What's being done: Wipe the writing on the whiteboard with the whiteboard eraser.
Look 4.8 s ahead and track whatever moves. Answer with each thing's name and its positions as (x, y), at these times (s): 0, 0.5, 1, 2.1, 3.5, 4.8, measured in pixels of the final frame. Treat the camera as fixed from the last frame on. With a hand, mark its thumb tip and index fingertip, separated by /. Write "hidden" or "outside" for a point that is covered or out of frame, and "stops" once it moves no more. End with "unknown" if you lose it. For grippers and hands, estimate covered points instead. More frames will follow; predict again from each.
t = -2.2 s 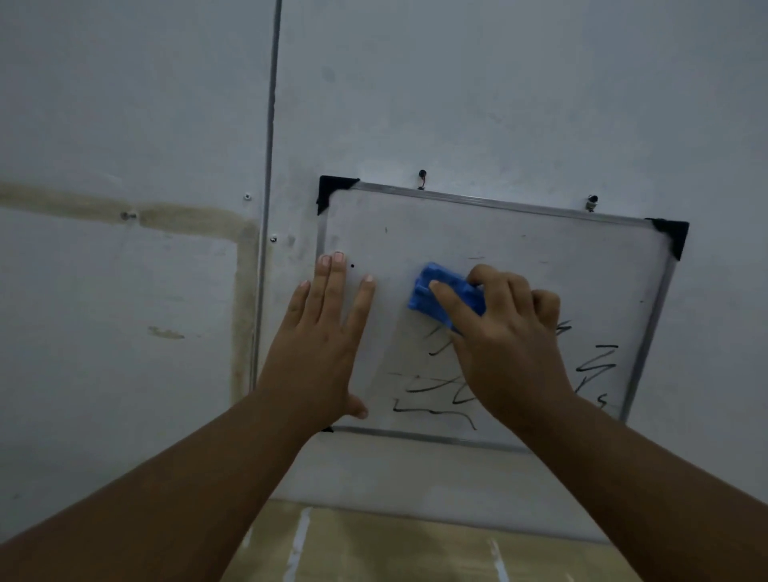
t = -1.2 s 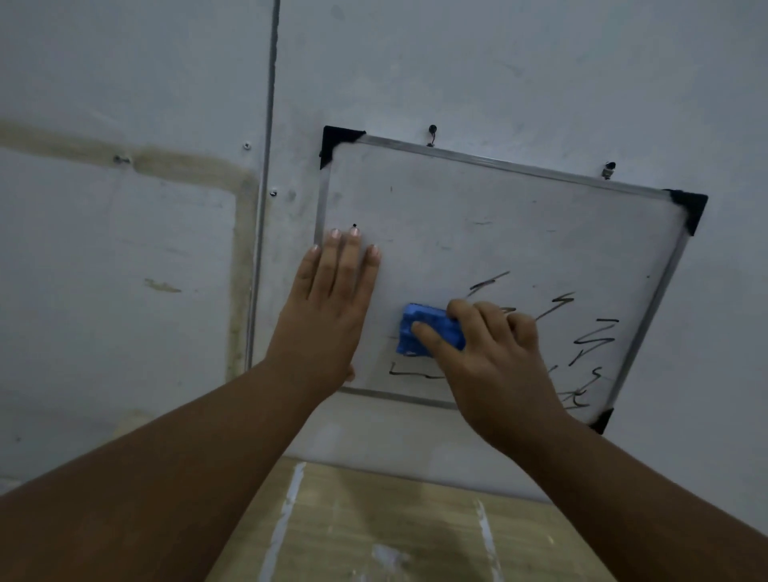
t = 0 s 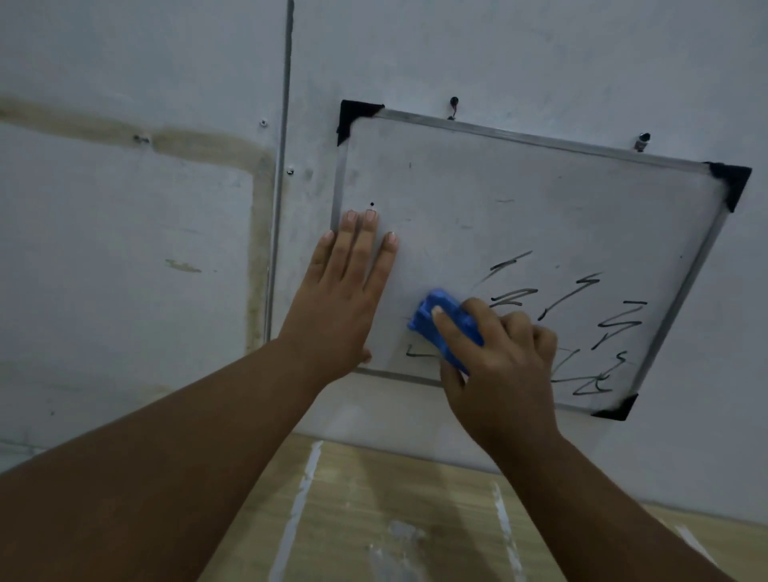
blue whiteboard eraser: (448, 328) (432, 345) (430, 376) (473, 369) (512, 292) (511, 273)
left hand: (368, 360)/(381, 232) (371, 368)/(383, 235) (371, 369)/(380, 236) (396, 377)/(401, 238) (411, 381)/(400, 242) (434, 375)/(429, 237)
right hand: (450, 355)/(448, 309) (434, 374)/(431, 332) (433, 408)/(426, 363) (473, 399)/(472, 354) (508, 320)/(516, 271) (502, 304)/(515, 251)

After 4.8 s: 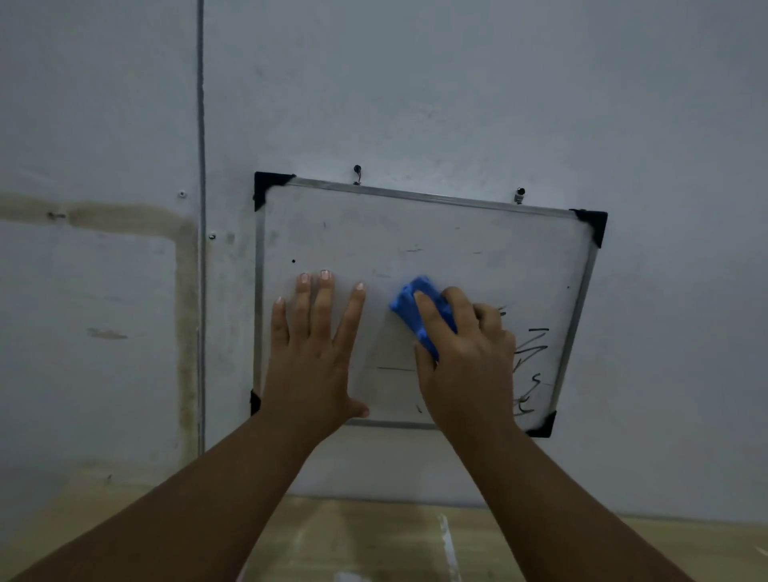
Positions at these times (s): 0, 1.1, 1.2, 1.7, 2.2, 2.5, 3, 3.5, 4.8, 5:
blue whiteboard eraser: (426, 314) (452, 338) (450, 333) (453, 351) (453, 367) (456, 364) (450, 381) (440, 404) (440, 423) (444, 420)
left hand: (369, 417)/(351, 287) (375, 417)/(364, 288) (378, 421)/(374, 291) (378, 418)/(379, 294) (381, 428)/(377, 297) (387, 420)/(378, 295) (382, 424)/(379, 296) (383, 420)/(380, 296) (360, 418)/(379, 331) (359, 418)/(380, 330)
right hand: (422, 344)/(427, 295) (452, 368)/(451, 320) (448, 363)/(452, 315) (451, 382)/(451, 334) (458, 398)/(452, 352) (456, 395)/(456, 349) (448, 411)/(451, 363) (438, 430)/(440, 389) (437, 446)/(442, 406) (441, 443)/(446, 403)

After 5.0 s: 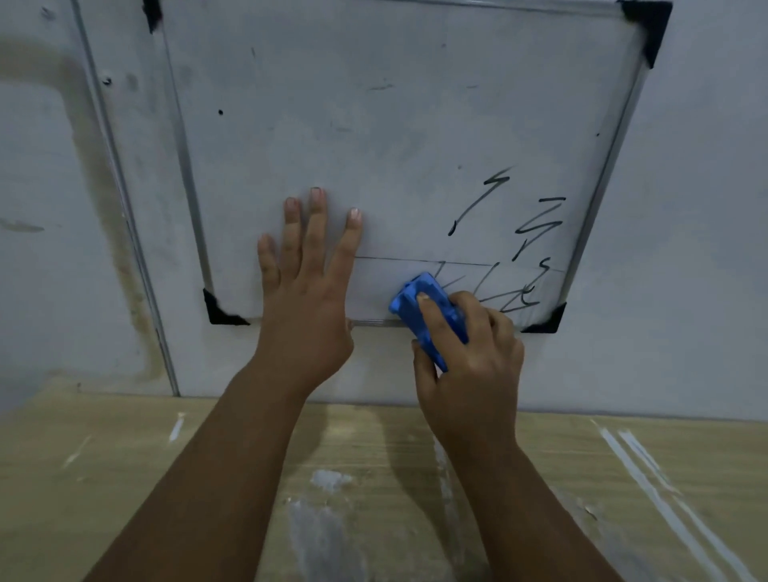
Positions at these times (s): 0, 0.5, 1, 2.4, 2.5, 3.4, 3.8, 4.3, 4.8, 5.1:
blue whiteboard eraser: (430, 316) (418, 322) (445, 314) (468, 319) (473, 303) (483, 329) (500, 337) (487, 341) (520, 341) (530, 338)
left hand: (334, 319)/(347, 207) (345, 319)/(344, 207) (359, 316)/(345, 206) (363, 322)/(341, 208) (363, 321)/(341, 209) (364, 321)/(342, 210) (380, 323)/(344, 209) (375, 324)/(342, 210) stops
right hand: (427, 342)/(432, 296) (413, 347)/(420, 300) (437, 340)/(447, 293) (449, 342)/(472, 295) (455, 328)/(478, 282) (462, 350)/(488, 305) (476, 355)/(511, 313) (466, 358)/(498, 316) (494, 356)/(535, 318) (501, 353)/(543, 316)

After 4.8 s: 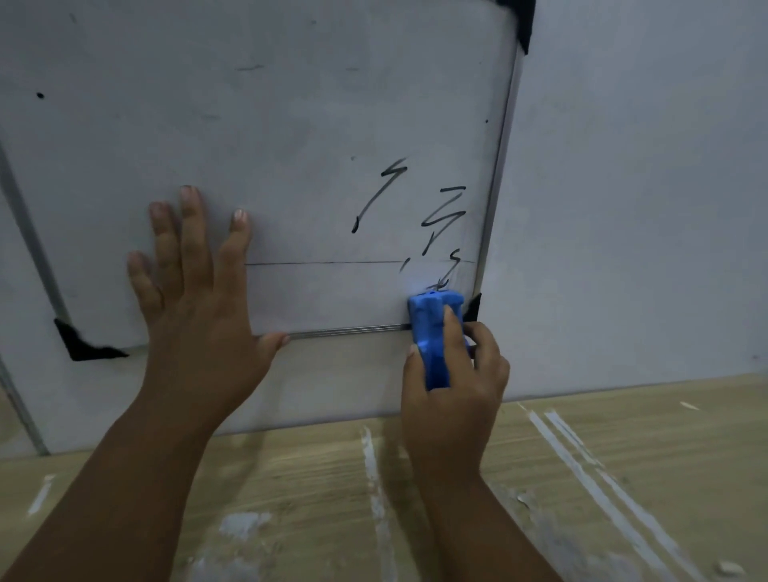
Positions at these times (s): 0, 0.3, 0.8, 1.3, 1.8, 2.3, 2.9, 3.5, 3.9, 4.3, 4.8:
blue whiteboard eraser: (439, 337) (449, 333) (421, 338) (440, 314) (443, 325) (455, 297) (450, 292) (418, 297) (454, 279) (458, 262) (461, 272)
left hand: (285, 337)/(229, 211) (283, 337)/(232, 213) (270, 334)/(270, 232) (277, 335)/(295, 244) (297, 328)/(295, 245) (298, 329)/(294, 244) (297, 330)/(294, 245) (293, 333)/(294, 248) (292, 335)/(293, 250) (293, 335)/(294, 250) (304, 350)/(248, 235)
right hand: (416, 356)/(451, 311) (423, 352)/(459, 309) (400, 356)/(434, 310) (417, 334)/(454, 291) (417, 343)/(453, 298) (431, 316)/(468, 272) (425, 313)/(461, 267) (399, 319)/(426, 269) (431, 295)/(466, 252) (436, 283)/(471, 237) (434, 290)/(473, 241)

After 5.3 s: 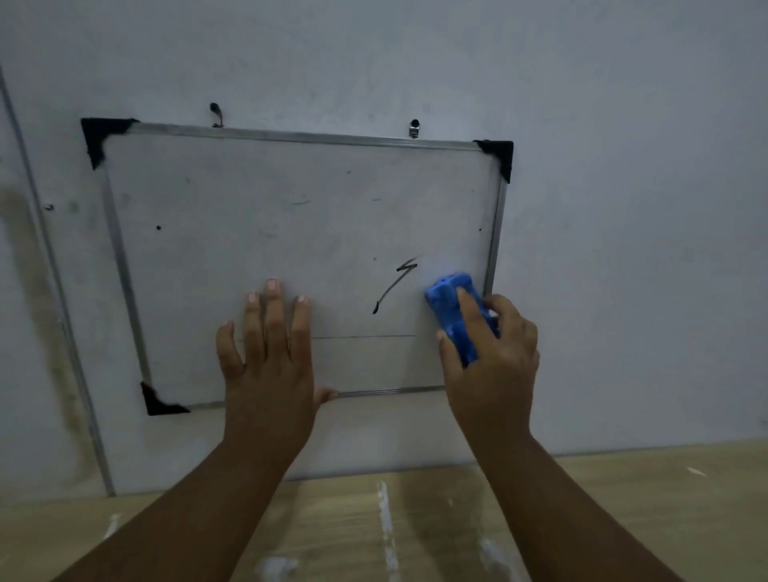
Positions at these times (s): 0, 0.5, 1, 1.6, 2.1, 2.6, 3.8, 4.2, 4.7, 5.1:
blue whiteboard eraser: (461, 316) (457, 317) (438, 307) (394, 329) (424, 291) (409, 284) (391, 309) (378, 302) (292, 212) (355, 193)
left hand: (324, 403)/(287, 305) (325, 402)/(292, 302) (313, 396)/(281, 293) (309, 389)/(286, 283) (306, 381)/(289, 282) (288, 382)/(286, 285) (298, 397)/(270, 290) (295, 401)/(271, 292) (245, 365)/(243, 279) (242, 361)/(214, 270)
right hand: (445, 338)/(466, 295) (442, 335)/(461, 292) (433, 333)/(440, 284) (401, 357)/(390, 316) (426, 317)/(424, 273) (398, 311)/(407, 263) (385, 333)/(394, 289) (382, 328)/(383, 282) (277, 239)/(295, 182) (327, 214)/(360, 162)

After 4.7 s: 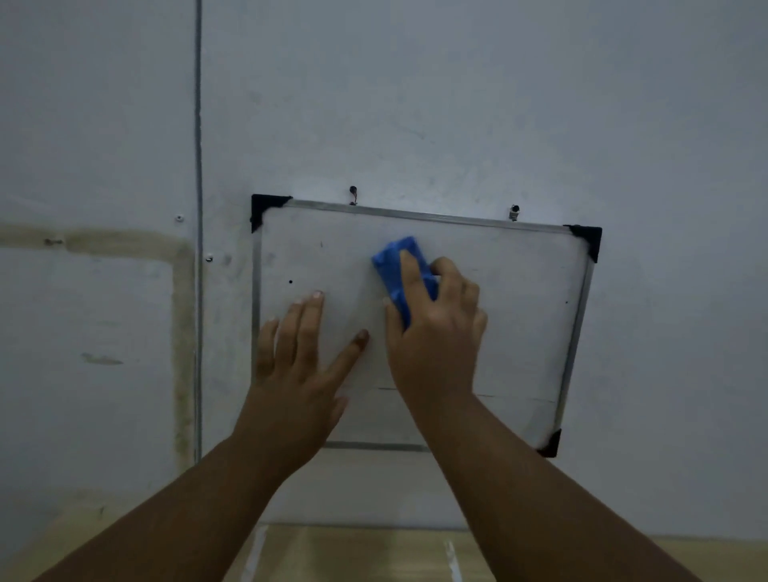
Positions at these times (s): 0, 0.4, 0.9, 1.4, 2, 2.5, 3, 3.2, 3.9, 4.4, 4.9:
blue whiteboard eraser: (407, 278) (462, 265) (460, 274) (295, 229) (280, 371) (345, 400) (341, 412) (403, 412) (464, 406) (527, 390) (559, 346)
left hand: (340, 408)/(350, 330) (341, 404)/(327, 320) (343, 407)/(330, 323) (254, 428)/(259, 342) (267, 472)/(228, 397) (262, 492)/(245, 421) (273, 488)/(243, 413) (288, 486)/(244, 413) (356, 524)/(392, 434) (379, 533)/(399, 448) (384, 483)/(396, 431)
right hand: (391, 300)/(413, 253) (435, 282)/(470, 240) (434, 288)/(471, 251) (295, 260)/(298, 209) (287, 396)/(281, 352) (343, 422)/(349, 383) (343, 434)/(347, 394) (397, 431)/(408, 395) (450, 425)/(470, 390) (505, 408)/(537, 373) (536, 359)/(573, 326)

